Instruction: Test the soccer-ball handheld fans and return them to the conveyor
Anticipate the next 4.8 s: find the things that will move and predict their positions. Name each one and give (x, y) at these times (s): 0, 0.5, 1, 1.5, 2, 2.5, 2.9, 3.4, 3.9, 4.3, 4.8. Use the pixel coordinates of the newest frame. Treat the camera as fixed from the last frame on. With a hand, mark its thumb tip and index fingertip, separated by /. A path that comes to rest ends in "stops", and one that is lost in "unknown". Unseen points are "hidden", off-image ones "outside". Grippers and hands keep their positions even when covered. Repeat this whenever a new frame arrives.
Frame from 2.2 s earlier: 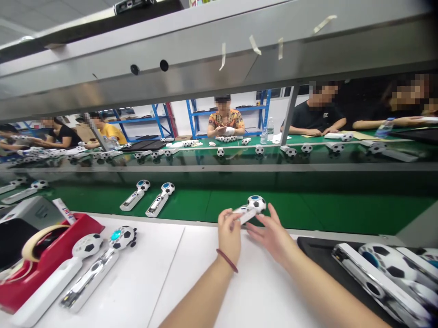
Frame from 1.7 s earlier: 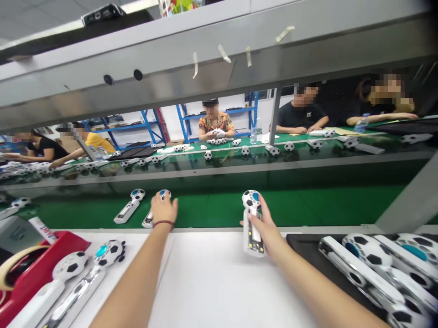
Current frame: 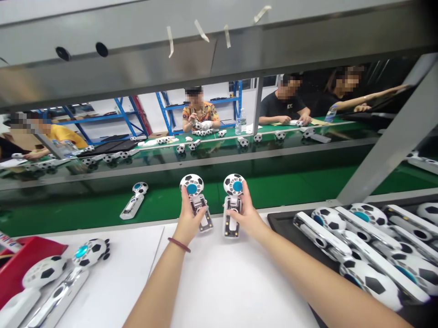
soccer-ball handheld fan: (197, 203) (202, 214) (201, 214) (203, 216) (203, 216) stops
left hand: (206, 209)/(185, 186) (209, 218)/(199, 206) (209, 225)/(205, 210) (210, 226)/(206, 210) (210, 226)/(209, 211) (209, 225)/(204, 207) stops
right hand: (227, 210)/(242, 182) (221, 225)/(224, 204) (231, 219)/(230, 199) (231, 219)/(230, 198) (229, 220)/(230, 198) (229, 224)/(228, 197) (228, 226)/(226, 199) (227, 227)/(227, 196) (227, 223)/(226, 197) stops

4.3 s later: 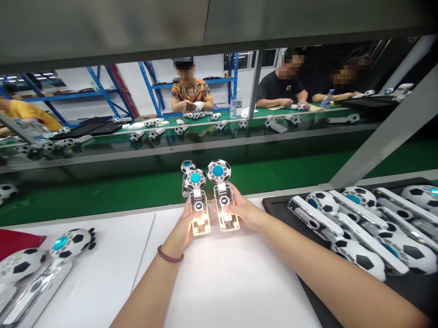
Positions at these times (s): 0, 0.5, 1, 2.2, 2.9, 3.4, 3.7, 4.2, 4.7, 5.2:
soccer-ball handheld fan: (223, 196) (224, 196) (223, 197) (225, 192) hidden (236, 141) (228, 150) (223, 156) (233, 149) (233, 149)
soccer-ball handheld fan: (198, 202) (200, 203) (199, 203) (199, 203) (165, 190) (181, 176) (185, 172) (189, 169) (192, 164) (192, 164)
soccer-ball handheld fan: (187, 176) (187, 176) (187, 176) (187, 176) (187, 176) (187, 176) (187, 176) (218, 166) (243, 157) (209, 174)
left hand: (206, 211)/(198, 191) (205, 212)/(199, 192) (205, 211)/(200, 193) (207, 215)/(200, 195) (194, 225)/(188, 189) unknown
right hand: (222, 208)/(220, 182) (222, 207)/(220, 181) (223, 207)/(220, 181) (223, 207)/(223, 180) (258, 199)/(264, 152) unknown

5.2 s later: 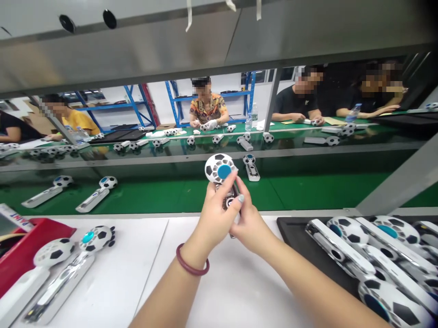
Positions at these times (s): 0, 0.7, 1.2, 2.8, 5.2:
soccer-ball handheld fan: (226, 190) (224, 201) (223, 204) (221, 203) hidden
soccer-ball handheld fan: (97, 194) (97, 194) (97, 194) (97, 194) (169, 190)
left hand: (236, 195)/(232, 172) (215, 184)/(210, 162) (216, 185)/(210, 162) (215, 189)/(210, 162) (165, 185)/(164, 181)
right hand: (221, 219)/(235, 176) (223, 215)/(230, 178) (223, 214)/(226, 180) (220, 224)/(224, 181) unknown

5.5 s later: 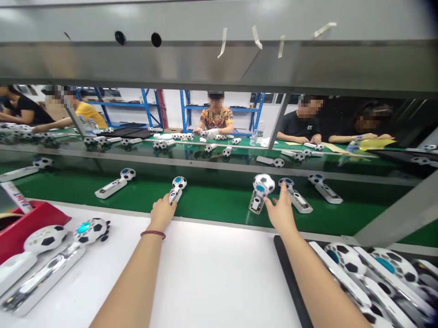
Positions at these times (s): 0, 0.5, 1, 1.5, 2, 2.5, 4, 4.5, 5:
soccer-ball handheld fan: (261, 193) (317, 199) stops
soccer-ball handheld fan: (176, 192) (207, 190) (259, 207) (254, 212) (261, 217) (266, 219) (282, 232) (251, 258) (229, 276)
soccer-ball handheld fan: (116, 183) (116, 183) (116, 183) (116, 183) (116, 183) (116, 183) (116, 183) (116, 183) (181, 188)
left hand: (176, 203)/(171, 198) (202, 193)/(203, 201) (262, 232)/(253, 211) (264, 224)/(257, 209) (273, 233)/(263, 207) (275, 236)/(265, 209) (276, 261)/(270, 213) (232, 214)/(233, 188) (181, 201)/(182, 193)
right hand: (265, 196)/(280, 182) (253, 198)/(257, 181) (265, 200)/(260, 173) (261, 207)/(244, 186) (270, 207)/(251, 187) (276, 208)/(261, 191) (276, 212)/(250, 191) unknown

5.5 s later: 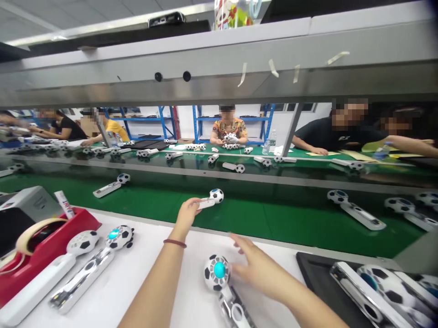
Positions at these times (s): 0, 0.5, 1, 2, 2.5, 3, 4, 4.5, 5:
soccer-ball handheld fan: (208, 200) (299, 202) (306, 224) (331, 231) (336, 227) (343, 221) hidden hidden (279, 204)
left hand: (200, 203)/(206, 201) (265, 236)/(278, 245) (283, 235)/(277, 216) (295, 247)/(279, 221) (295, 256)/(275, 217) (284, 255)/(277, 214) (235, 209)/(238, 194) (234, 212)/(239, 202) (235, 233)/(237, 219)
right hand: (235, 267)/(229, 238) (296, 200)/(295, 178) (288, 225)/(275, 205) (300, 230)/(291, 203) (302, 222)/(304, 200) (307, 230)/(321, 184) unknown

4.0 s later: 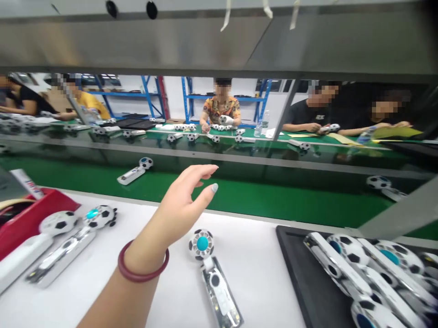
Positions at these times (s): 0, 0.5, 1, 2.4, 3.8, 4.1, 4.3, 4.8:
soccer-ball handheld fan: (213, 276) (213, 276) (213, 276) (75, 259) (94, 243) stops
soccer-ball handheld fan: hidden hidden (260, 182) (335, 189) stops
soccer-ball handheld fan: (136, 170) (136, 170) (136, 170) (136, 170) (288, 224) (286, 224) (297, 231) (287, 238)
left hand: (212, 186)/(217, 171) (210, 189)/(218, 180) (214, 211)/(218, 198) (104, 204)/(111, 205) (239, 244)/(245, 225) unknown

